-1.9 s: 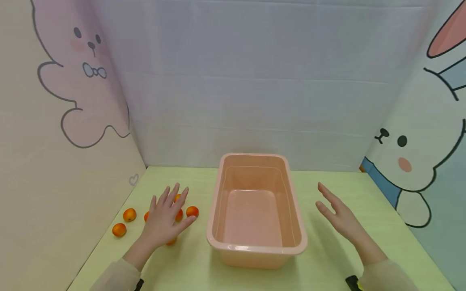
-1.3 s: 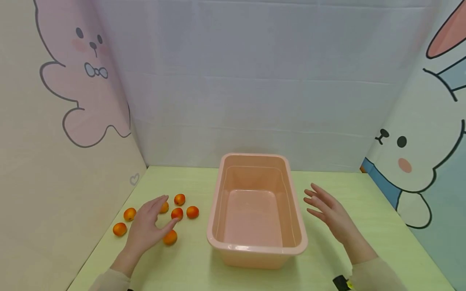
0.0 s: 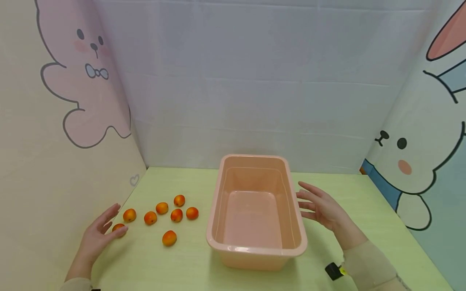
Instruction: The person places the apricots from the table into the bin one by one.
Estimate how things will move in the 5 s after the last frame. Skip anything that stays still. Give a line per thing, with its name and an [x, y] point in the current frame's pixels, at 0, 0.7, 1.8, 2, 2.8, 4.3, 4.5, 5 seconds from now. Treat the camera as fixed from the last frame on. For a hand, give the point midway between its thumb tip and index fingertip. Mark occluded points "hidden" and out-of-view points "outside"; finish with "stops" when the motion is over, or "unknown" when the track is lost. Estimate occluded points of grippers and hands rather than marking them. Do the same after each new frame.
orange apricot: [119, 230] [119, 230] [119, 230] [119, 229] [125, 221] [196, 188] [204, 180] [231, 151]
left hand: [121, 215] [118, 221] [119, 228] [119, 228] [125, 220] [198, 187] [205, 178] [232, 151]
right hand: [299, 186] [294, 188] [292, 192] stops

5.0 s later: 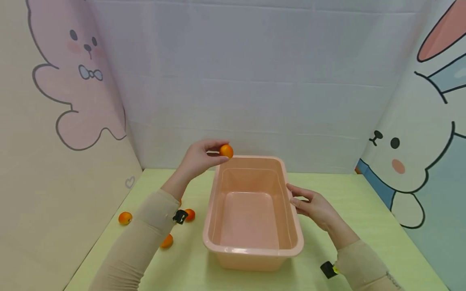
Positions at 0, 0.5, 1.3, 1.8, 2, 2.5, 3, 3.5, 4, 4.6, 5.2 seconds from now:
orange apricot: [226, 151] [258, 144] [270, 171] [272, 185] [270, 189] [271, 203] [263, 216] stops
left hand: [228, 151] [258, 144] [270, 172] [271, 186] [269, 190] [271, 198] [281, 181] [284, 165] [261, 150] [221, 162] [194, 182]

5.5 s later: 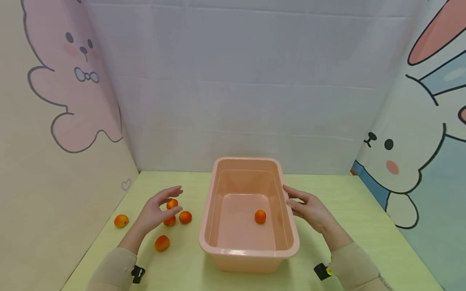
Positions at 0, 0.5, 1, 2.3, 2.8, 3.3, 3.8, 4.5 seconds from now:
orange apricot: [162, 243] [162, 243] [162, 243] [161, 244] [162, 245] [166, 238] [179, 216] [197, 178]
left hand: [181, 197] [174, 221] [167, 238] [162, 243] [162, 243] [166, 236] [179, 216] [197, 178]

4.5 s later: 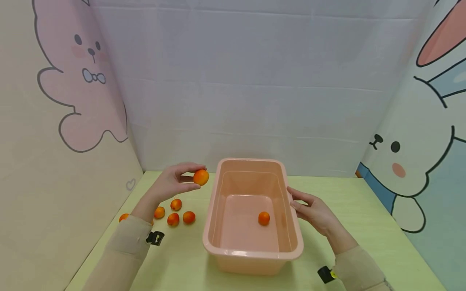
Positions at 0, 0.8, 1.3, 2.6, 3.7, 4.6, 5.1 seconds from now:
orange apricot: [201, 177] [223, 143] [253, 146] [267, 175] [269, 210] stops
left hand: [201, 178] [224, 143] [253, 145] [268, 176] [269, 187] [279, 148] [257, 150]

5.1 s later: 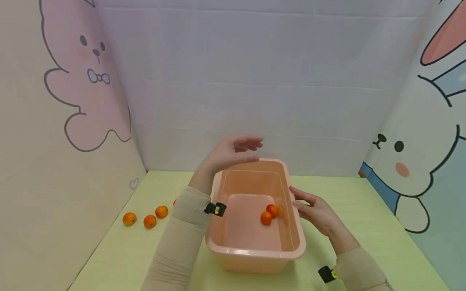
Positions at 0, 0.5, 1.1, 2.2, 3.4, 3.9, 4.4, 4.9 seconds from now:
yellow-orange apricot: [129, 219] [129, 219] [129, 219] [129, 219] [131, 218] [131, 219] [134, 215] [147, 198]
left hand: [259, 149] [223, 159] [192, 177] [130, 199] [131, 215] [131, 216] [135, 213] [147, 196]

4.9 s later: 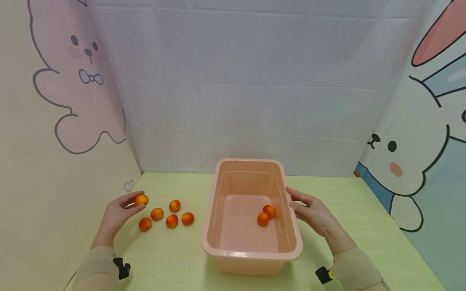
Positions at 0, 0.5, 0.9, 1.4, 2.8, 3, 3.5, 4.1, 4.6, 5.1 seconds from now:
yellow-orange apricot: [142, 200] [164, 186] [184, 175] [205, 153] [262, 165] [263, 170] [262, 178] [258, 188] [252, 209] [252, 209]
left hand: [142, 199] [165, 185] [185, 174] [207, 153] [263, 165] [265, 170] [264, 180] [260, 188] [266, 175] [268, 155]

